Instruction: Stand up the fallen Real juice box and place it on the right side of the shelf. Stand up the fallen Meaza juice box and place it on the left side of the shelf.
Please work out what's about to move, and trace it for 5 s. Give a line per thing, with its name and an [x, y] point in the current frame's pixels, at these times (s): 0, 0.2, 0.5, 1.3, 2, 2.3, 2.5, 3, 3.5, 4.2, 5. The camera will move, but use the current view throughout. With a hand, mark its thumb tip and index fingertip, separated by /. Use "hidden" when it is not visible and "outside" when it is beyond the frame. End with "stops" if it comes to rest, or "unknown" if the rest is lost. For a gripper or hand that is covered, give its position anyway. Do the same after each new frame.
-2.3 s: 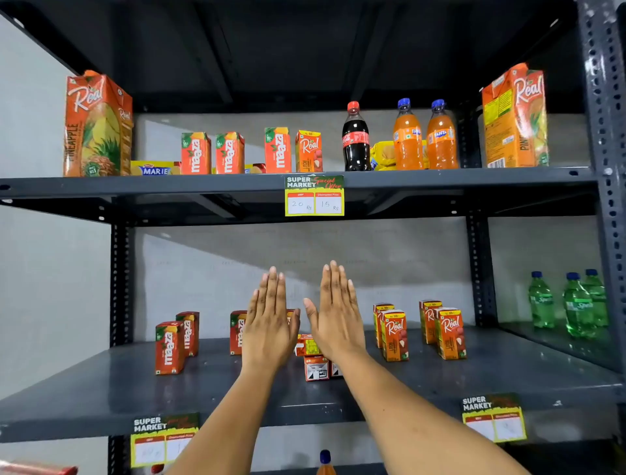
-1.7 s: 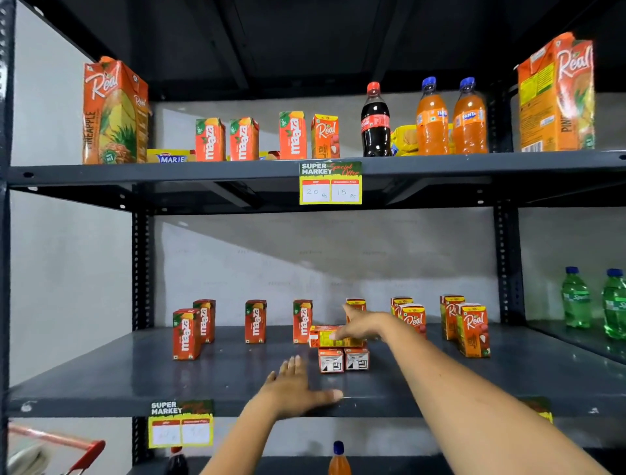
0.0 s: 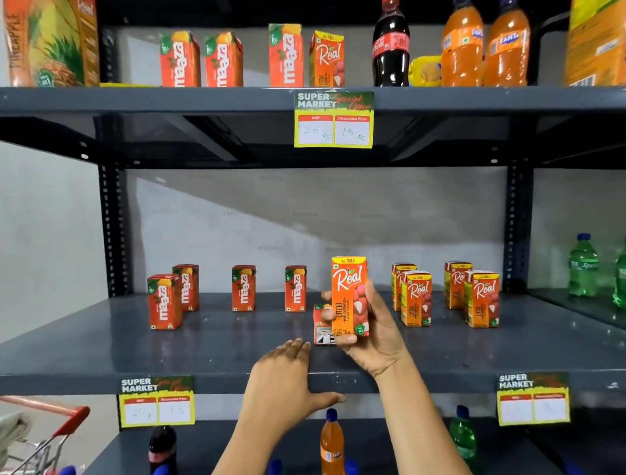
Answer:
small orange Real juice box: [349, 296] [368, 276] [364, 295] [352, 301] stops
small red Maaza juice box: hidden [342, 323] [342, 323] [320, 318] [301, 280] [299, 282] [298, 283] [294, 287] [215, 287] [203, 306] [203, 306]
small red Maaza juice box: [323, 325] [323, 325] [323, 325] [323, 325] [323, 325] [323, 325] [323, 325] [323, 325] [323, 325] [323, 325] [201, 304]
left hand: [343, 391]/[310, 329] [350, 389]/[308, 331] [346, 371]/[300, 346] [316, 356]/[284, 371] [301, 363]/[273, 370] [301, 363]/[273, 370] [296, 365]/[269, 373] [298, 359]/[272, 369] [216, 357]/[202, 390] [212, 363]/[199, 395] [250, 350]/[237, 346]
right hand: [364, 283]/[323, 288] [378, 264]/[361, 264] [369, 282]/[369, 274] [318, 311]/[336, 315] [304, 283]/[307, 283] unknown

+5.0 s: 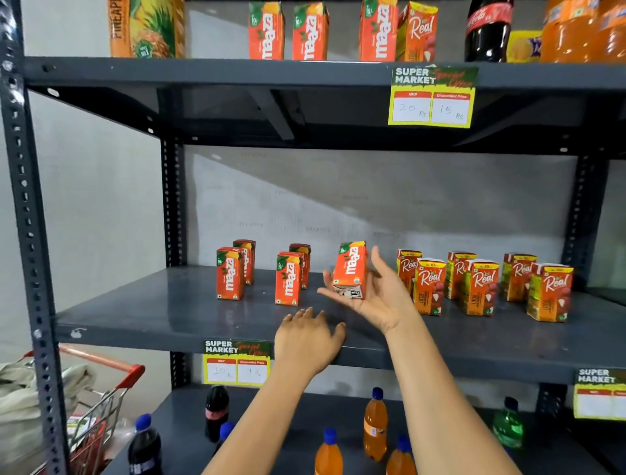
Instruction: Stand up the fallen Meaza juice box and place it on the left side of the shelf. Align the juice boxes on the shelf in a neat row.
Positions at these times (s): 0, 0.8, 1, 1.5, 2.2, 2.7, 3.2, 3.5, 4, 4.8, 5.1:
small red Maaza juice box: [350, 269] [362, 264] [352, 265] [351, 281] stops
left hand: [338, 322]/[321, 318] [339, 320]/[324, 315] [343, 323]/[326, 331] [336, 310]/[310, 306] [307, 299]/[273, 287] [302, 300]/[270, 289] [307, 298]/[274, 288] [307, 298]/[275, 288] [307, 298]/[275, 288] [304, 299]/[268, 288] [345, 307]/[319, 301]
right hand: [365, 248]/[344, 258] [372, 247]/[343, 253] [363, 253]/[348, 256] [349, 278]/[361, 276] [335, 299]/[364, 298] [335, 303]/[365, 300] [339, 303]/[369, 298] [339, 302]/[369, 298] [338, 303]/[368, 300] [335, 305]/[368, 299] [386, 304]/[395, 298]

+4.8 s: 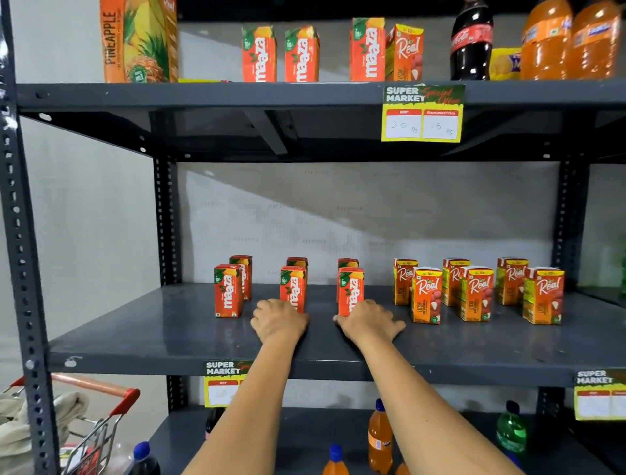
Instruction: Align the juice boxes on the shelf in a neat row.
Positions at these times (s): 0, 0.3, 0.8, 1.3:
left hand: [304, 313]/[268, 303] [346, 319]/[319, 314] [441, 316]/[400, 306] [432, 313]/[397, 306]
right hand: [336, 318]/[368, 310] [387, 315]/[395, 308] [465, 312]/[504, 304] [466, 313]/[497, 309]

